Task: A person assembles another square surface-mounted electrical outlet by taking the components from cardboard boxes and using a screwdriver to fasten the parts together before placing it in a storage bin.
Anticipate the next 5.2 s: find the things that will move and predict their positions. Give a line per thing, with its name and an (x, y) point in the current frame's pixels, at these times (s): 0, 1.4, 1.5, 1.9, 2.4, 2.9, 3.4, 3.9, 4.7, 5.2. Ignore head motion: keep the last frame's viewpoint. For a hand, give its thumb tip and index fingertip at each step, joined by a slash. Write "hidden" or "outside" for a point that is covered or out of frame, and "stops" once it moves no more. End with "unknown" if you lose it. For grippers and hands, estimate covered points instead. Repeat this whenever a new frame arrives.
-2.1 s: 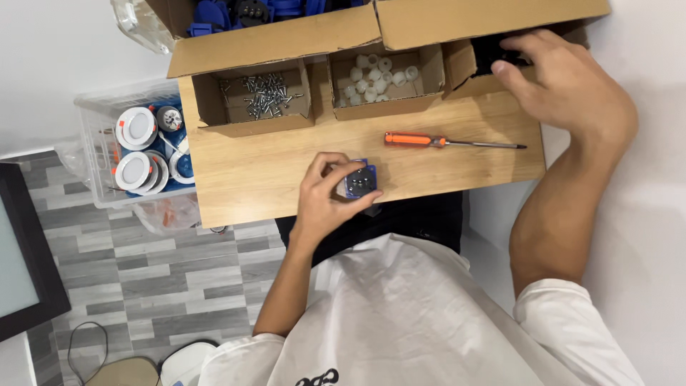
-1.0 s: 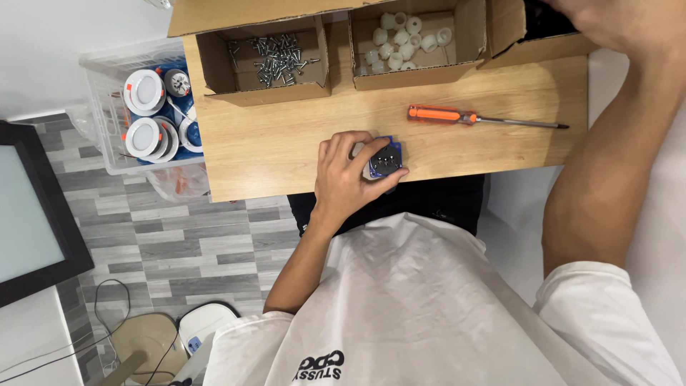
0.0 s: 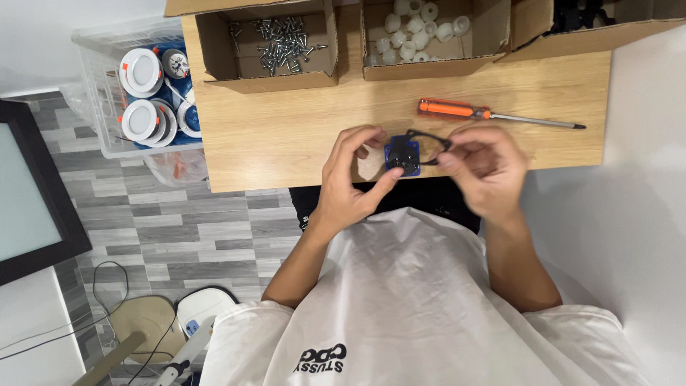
black square gasket: (421, 147) (410, 166) (408, 162) (406, 157) (405, 152) stops
left hand: (404, 175)/(381, 133) (396, 174)/(407, 181) (396, 174)/(405, 177) (397, 174)/(401, 171) (396, 172)/(400, 168) (395, 173)/(397, 169) (396, 173)/(396, 168) (393, 172)/(395, 168) (394, 169)/(398, 172) (389, 173)/(394, 176)
right hand: (445, 160)/(461, 140) (426, 183)/(432, 156) (421, 179)/(426, 166) (421, 169)/(420, 167) (421, 165)/(417, 164) (418, 168)/(417, 164) (418, 168)/(418, 162) (420, 167)/(418, 163) (419, 166)/(417, 167) (425, 167)/(417, 171)

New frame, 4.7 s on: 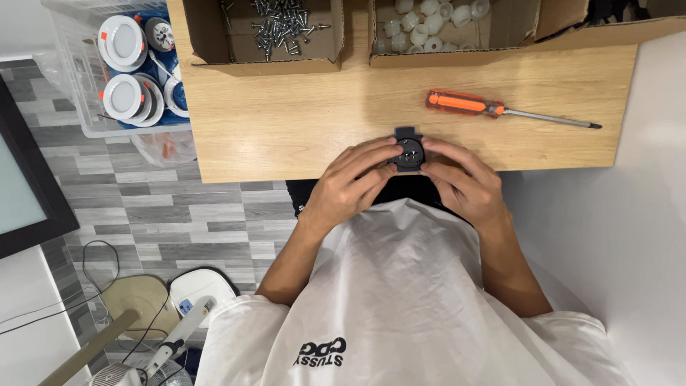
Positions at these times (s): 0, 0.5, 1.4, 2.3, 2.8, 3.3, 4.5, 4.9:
blue socket with flip lid and black terminal core: (407, 151) (406, 152) (411, 154) (406, 151) (401, 152) (367, 155) (353, 141) (373, 165)
black square gasket: (407, 151) (406, 152) (411, 153) (410, 152) (405, 154) (369, 155) (356, 145) (383, 167)
white square outlet housing: hidden hidden hidden hidden hidden outside (401, 163) (406, 163)
left hand: (398, 170)/(403, 174) (393, 176)/(398, 178) (418, 177)/(414, 141) (412, 177)/(405, 146) (410, 176)/(402, 143) (383, 181)/(356, 130) (334, 158)/(335, 126) (374, 189)/(367, 150)
right hand: (425, 168)/(422, 168) (430, 168)/(422, 173) (438, 150)/(428, 138) unknown

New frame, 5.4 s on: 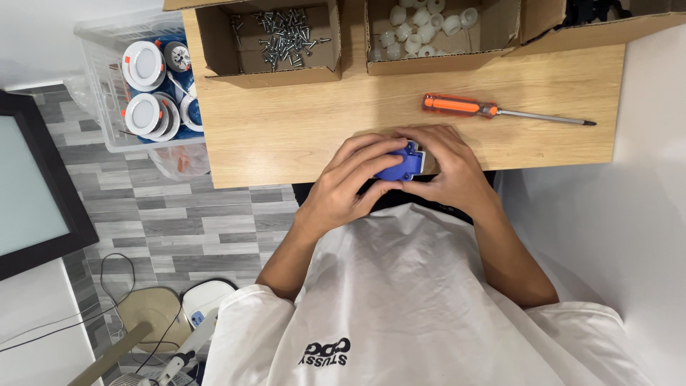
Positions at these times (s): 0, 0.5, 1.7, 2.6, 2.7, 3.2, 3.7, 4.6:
white square outlet housing: (415, 162) (416, 163) (396, 160) (394, 160) (394, 160) (391, 165) stops
left hand: (406, 188)/(407, 161) (409, 186)/(411, 160) (404, 186)/(403, 146) (403, 185)/(402, 150) (404, 184)/(401, 149) (408, 185)/(400, 150) (409, 185)/(400, 150) (404, 184)/(395, 147)
right hand: (390, 185)/(401, 136) (391, 182)/(401, 135) (410, 180)/(410, 162) (411, 181)/(414, 153) (425, 156)/(423, 132) (416, 24)/(428, 44) (414, 19)/(418, 26) (454, 144)/(465, 131)

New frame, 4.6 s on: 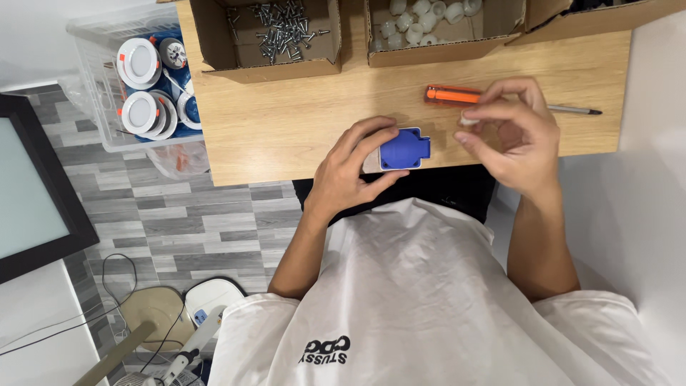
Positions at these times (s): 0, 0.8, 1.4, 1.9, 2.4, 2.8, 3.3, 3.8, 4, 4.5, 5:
blue socket with flip lid and black terminal core: (404, 149) (400, 152) (400, 164) (405, 173) (413, 180) (409, 179) (419, 185) (405, 182) (408, 184) (411, 187) (407, 183)
white square outlet housing: (392, 154) (393, 151) (405, 144) (413, 147) (424, 155) (421, 154) (431, 157) (421, 158) (423, 158) (424, 157) (419, 154)
small white plastic cable gland: (469, 118) (437, 145) (432, 155) (436, 157) (446, 169) (442, 169) (441, 173) (439, 178) (441, 178) (442, 170) (438, 165)
left hand: (408, 175)/(398, 136) (404, 172)/(396, 132) (405, 175)/(397, 142) (413, 182)/(405, 152) (415, 188)/(408, 158) (414, 190)/(405, 156) (418, 192)/(416, 163) (411, 201)/(403, 160) (413, 203)/(406, 161) (416, 189)/(408, 164) (413, 190)/(402, 160)
right hand: (459, 132)/(471, 119) (440, 157)/(443, 140) (432, 164)/(433, 150) (442, 166)/(440, 150) (465, 181)/(453, 165) (443, 184)/(441, 163) (454, 175)/(446, 185) (444, 201)/(447, 173) (444, 193)/(444, 176) (449, 188)/(449, 177) (441, 181)/(442, 172)

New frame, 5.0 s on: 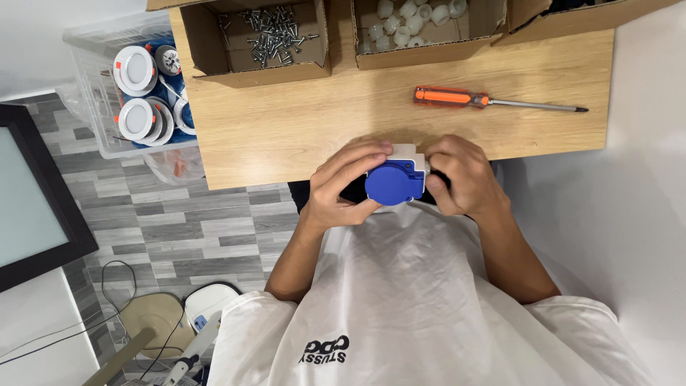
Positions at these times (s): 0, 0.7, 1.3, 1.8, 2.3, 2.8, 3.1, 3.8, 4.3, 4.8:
blue socket with flip lid and black terminal core: (393, 183) (396, 163) (388, 145) (390, 143) (390, 142) (390, 142) (390, 143) stops
white square outlet housing: (404, 154) (397, 141) (376, 150) stops
orange-handled screwdriver: (488, 101) (488, 101) (510, 102) (439, 49) (325, 18) (332, 15) (374, 34) (497, 120) (500, 130) (508, 137)
small silver screw: hidden hidden hidden hidden hidden hidden hidden (330, 121) (334, 138) (351, 147)
left hand: (401, 190)/(389, 161) (401, 175)/(388, 140) (396, 170)/(378, 129) (398, 171)/(382, 128) (398, 170)/(381, 126) (398, 170)/(383, 126) (399, 174)/(381, 127) (346, 136)/(328, 116) (351, 145)/(339, 138) (365, 157)/(360, 148)
right hand: (430, 181)/(431, 172) (434, 144)/(436, 152) (469, 115)/(486, 83) (477, 79)/(531, 42) (344, 35)/(344, 16) (349, 39)/(352, 17) (403, 57)/(434, 31) (567, 143)/(650, 110) (579, 151)/(668, 114) (590, 164)/(580, 126)

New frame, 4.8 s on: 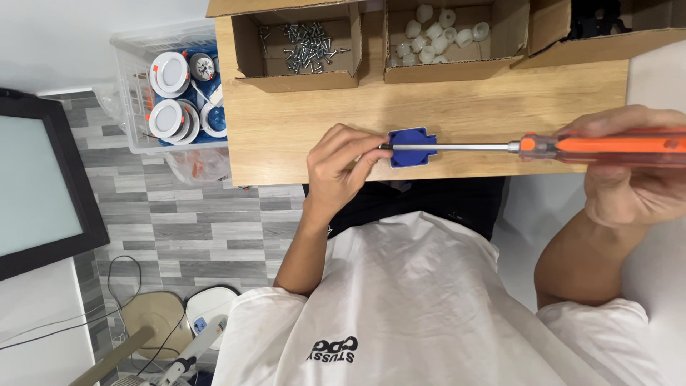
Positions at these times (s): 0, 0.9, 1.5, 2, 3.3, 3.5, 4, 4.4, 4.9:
orange-handled screwdriver: (531, 147) (533, 90) (497, 92) (501, 95) (494, 97) (493, 99) (492, 100) (490, 105) (489, 108)
small silver screw: (379, 146) (442, 128) (436, 131) stops
left hand: (392, 157)/(388, 148) (430, 175)/(422, 142) stops
right hand: (612, 172)/(602, 139) (588, 88)/(672, 8) (473, 111)/(540, 19) (501, 115)/(524, 21) (458, 119)/(500, 24) (443, 139)/(499, 40) (478, 118)/(504, 32) (448, 145)/(508, 40) (483, 132)/(502, 41)

